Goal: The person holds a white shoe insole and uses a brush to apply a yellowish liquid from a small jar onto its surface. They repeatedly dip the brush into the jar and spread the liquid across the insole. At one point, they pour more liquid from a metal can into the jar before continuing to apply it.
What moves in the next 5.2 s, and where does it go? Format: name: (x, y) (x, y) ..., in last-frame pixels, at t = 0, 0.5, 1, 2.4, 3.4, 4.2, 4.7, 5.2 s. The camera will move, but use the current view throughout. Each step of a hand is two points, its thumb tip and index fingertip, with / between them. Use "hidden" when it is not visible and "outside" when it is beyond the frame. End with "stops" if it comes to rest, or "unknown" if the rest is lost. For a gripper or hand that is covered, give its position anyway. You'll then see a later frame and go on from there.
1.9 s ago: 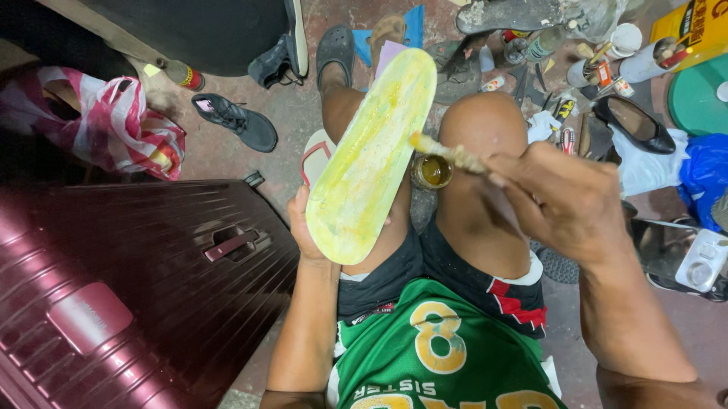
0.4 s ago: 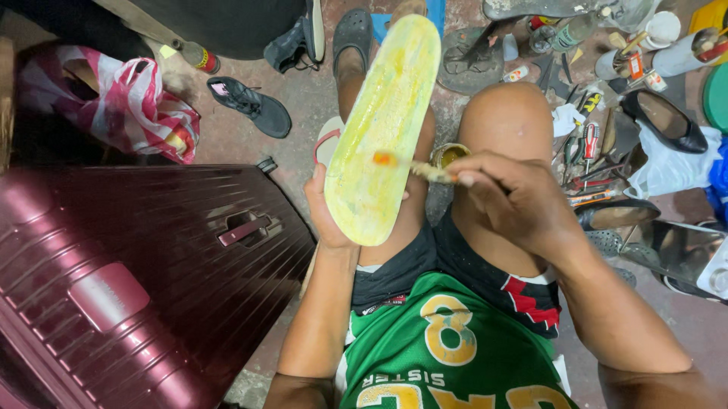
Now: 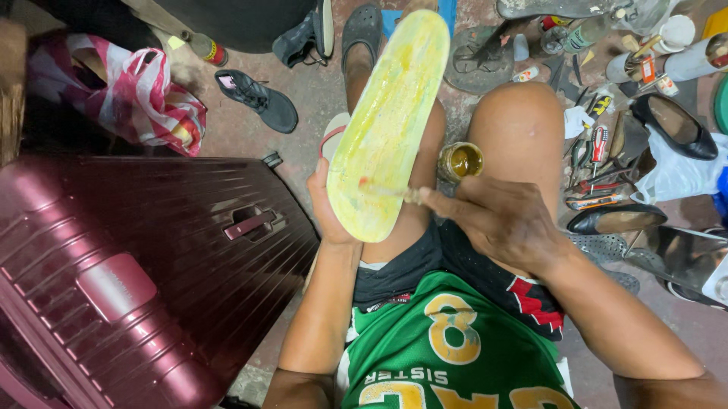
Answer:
yellow glue-coated insole: (387, 127) (388, 136) (366, 142) (357, 176) (363, 173) (365, 174) (362, 176) (359, 174)
glue-crusted brush with orange bristles: (400, 192) (456, 114) (474, 153) (394, 182) (369, 203) (388, 148) (413, 109) (408, 170)
left hand: (317, 159)/(365, 136) (318, 169)/(374, 143) (290, 177)/(351, 145) (297, 183)/(347, 167) (301, 183)/(347, 167) (303, 187)/(350, 168) (304, 189)/(353, 172) (299, 184)/(345, 167)
right hand: (453, 212)/(425, 196) (499, 145)/(495, 123) (500, 159)/(506, 163) (438, 193)/(421, 172) (414, 216)/(392, 196) (421, 175)/(403, 152) (441, 141)/(436, 118) (454, 185)/(426, 164)

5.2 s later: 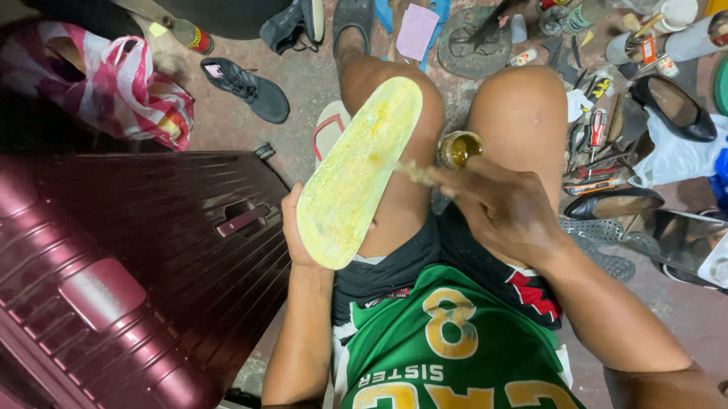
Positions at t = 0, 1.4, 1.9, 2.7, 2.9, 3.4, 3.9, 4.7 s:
yellow glue-coated insole: (357, 173) (360, 165) (354, 167) (353, 170) (352, 170) (354, 173) (356, 177) (284, 13)
glue-crusted brush with orange bristles: (412, 170) (679, 82) (452, 113) (454, 118) (457, 123) (442, 114) (370, 164) (553, 62)
left hand: (293, 185)/(342, 165) (295, 172)/(344, 157) (291, 174)/(339, 159) (292, 175)/(337, 162) (291, 174)/(338, 162) (292, 176)/(340, 163) (291, 181)/(342, 168) (228, 28)/outside
right hand: (461, 186)/(432, 164) (677, 110)/(647, 104) (495, 136)/(476, 115) (490, 138)/(481, 117) (497, 136)/(484, 119) (478, 130)/(467, 110) (408, 176)/(393, 155) (567, 101)/(554, 88)

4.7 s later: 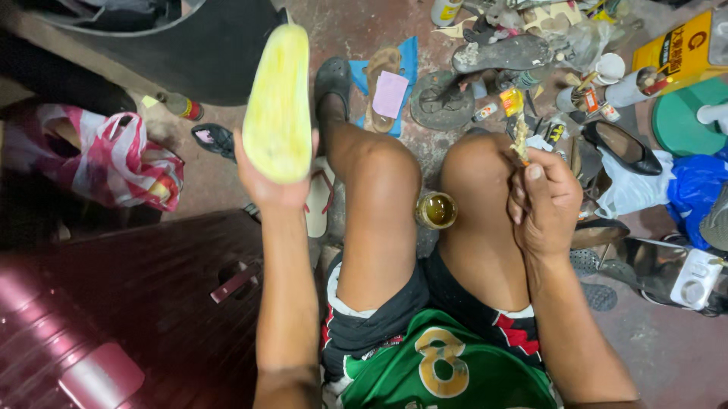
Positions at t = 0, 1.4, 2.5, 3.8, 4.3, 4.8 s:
yellow glue-coated insole: (279, 105) outside stops
glue-crusted brush with orange bristles: (519, 136) (466, 136) (384, 128) (484, 270) (391, 233) (351, 209)
rectangular silver metal can: (677, 275) (677, 275) (698, 255) (637, 240) (586, 220) (536, 201)
left hand: (228, 121)/(261, 87) (485, 158)/(490, 150) (374, 95)/(383, 103) (514, 376)/(487, 258) (395, 264)/(385, 224) (377, 231)/(379, 197)
right hand: (535, 169)/(523, 157) (493, 187)/(492, 160) outside (590, 308)/(641, 255) unknown

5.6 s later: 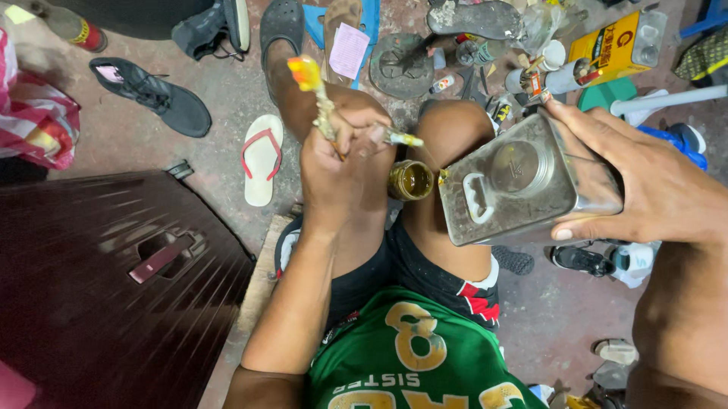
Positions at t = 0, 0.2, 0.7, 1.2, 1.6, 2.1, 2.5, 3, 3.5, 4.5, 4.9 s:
glue-crusted brush with orange bristles: (323, 111) (333, 114) (324, 103) (322, 98) (325, 94) (324, 94) (322, 94) (324, 94) (324, 95) (325, 100) (322, 101)
rectangular silver metal can: (526, 180) (513, 176) (487, 167) (485, 159) (488, 158) (486, 161) (488, 160) (489, 161) (489, 162) (492, 168) (490, 169)
small glue-stained can stopper: (400, 137) (404, 138) (385, 132) (384, 126) (391, 124) (394, 125) (394, 124) (395, 124) (396, 126) (397, 131) (395, 132)
left hand: (383, 130)/(370, 143) (380, 134)/(351, 152) (367, 130)/(348, 145) (365, 125)/(339, 144) (373, 123)/(341, 140) (373, 123)/(341, 138) (372, 119)/(341, 138) (376, 120)/(345, 139) (377, 122)/(353, 137) (378, 129)/(341, 143) (376, 130)/(337, 147)
right hand: (556, 239)/(555, 98) (545, 235)/(536, 95) (515, 217)/(507, 86) (514, 212)/(504, 81) (515, 211)/(507, 84) (508, 224)/(501, 88) (511, 225)/(497, 81) (512, 228)/(500, 82) (512, 229)/(497, 82) (513, 236)/(499, 87) (516, 236)/(499, 87)

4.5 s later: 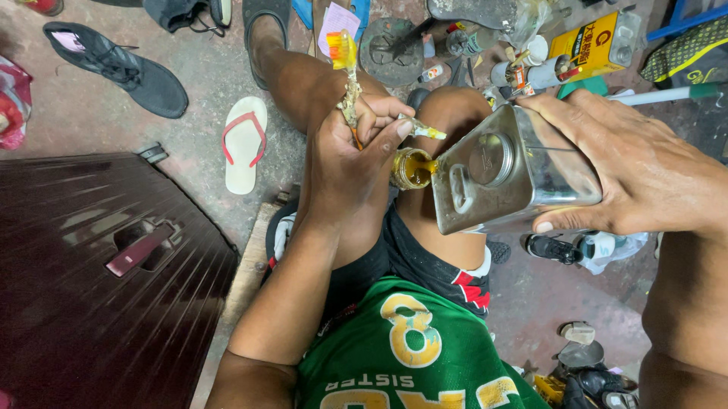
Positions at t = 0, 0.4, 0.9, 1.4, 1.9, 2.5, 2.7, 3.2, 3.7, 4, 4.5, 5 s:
glue-crusted brush with orange bristles: (349, 93) (347, 94) (363, 107) (422, 137) (454, 148) (466, 169) (472, 197) (508, 191) (557, 124) (503, 107) (532, 130) (558, 151)
small glass glue jar: (412, 168) (412, 168) (412, 168) (412, 168) (415, 174) (419, 181) (421, 187) (461, 200) (472, 108) (438, 89) (381, 66) (376, 61)
rectangular silver metal can: (514, 170) (512, 171) (515, 174) (517, 177) (517, 181) (489, 189) (488, 200) (488, 222) (519, 255) (541, 249) (571, 215) (538, 229)
small glue-stained can stopper: (424, 130) (423, 130) (426, 151) (451, 165) (469, 161) hidden hidden hidden hidden hidden hidden hidden
left hand: (403, 126)/(365, 140) (401, 127)/(360, 144) (412, 142)/(382, 152) (448, 160)/(434, 147) (466, 157)/(448, 144) (450, 203)/(452, 161) (468, 220)/(472, 180) (536, 244)/(538, 192) (560, 158)/(532, 139) (505, 128)/(512, 102) (450, 93)/(449, 71) (439, 95)/(432, 71)
right hand: (532, 238)/(526, 88) (535, 239)/(525, 89) (545, 234)/(544, 97) (568, 229)/(567, 104) (574, 222)/(576, 102) (588, 253)/(601, 129) (602, 277)/(621, 155) (612, 295)/(691, 214) (609, 262)/(663, 258) (617, 244)/(672, 249) (647, 198)/(699, 208) (611, 214)/(615, 219)

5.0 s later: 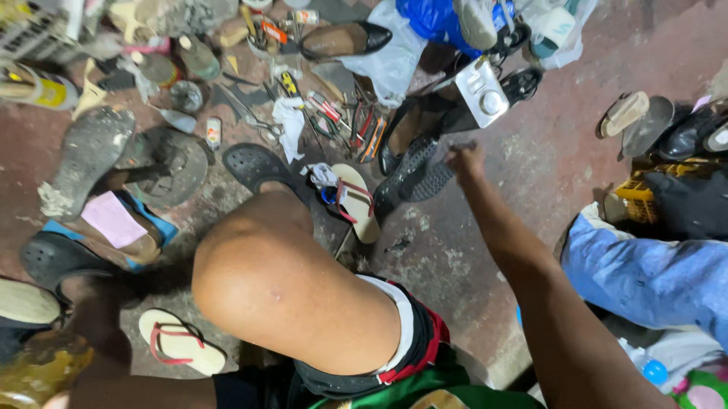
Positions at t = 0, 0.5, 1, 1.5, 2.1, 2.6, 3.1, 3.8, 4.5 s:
glue-crusted brush with orange bristles: outside outside outside outside (94, 153) (34, 77) (173, 136) outside outside
small glass glue jar: (40, 366) outside outside outside (80, 203) (26, 108) (160, 178) outside outside
white shoe insole: outside outside outside outside hidden hidden outside outside (70, 392)
left hand: (90, 354)/(58, 348) outside outside outside outside unknown
right hand: (441, 121)/(459, 107) outside outside outside (86, 237)/(81, 160) outside/(18, 57) (151, 182)/(161, 133) outside outside

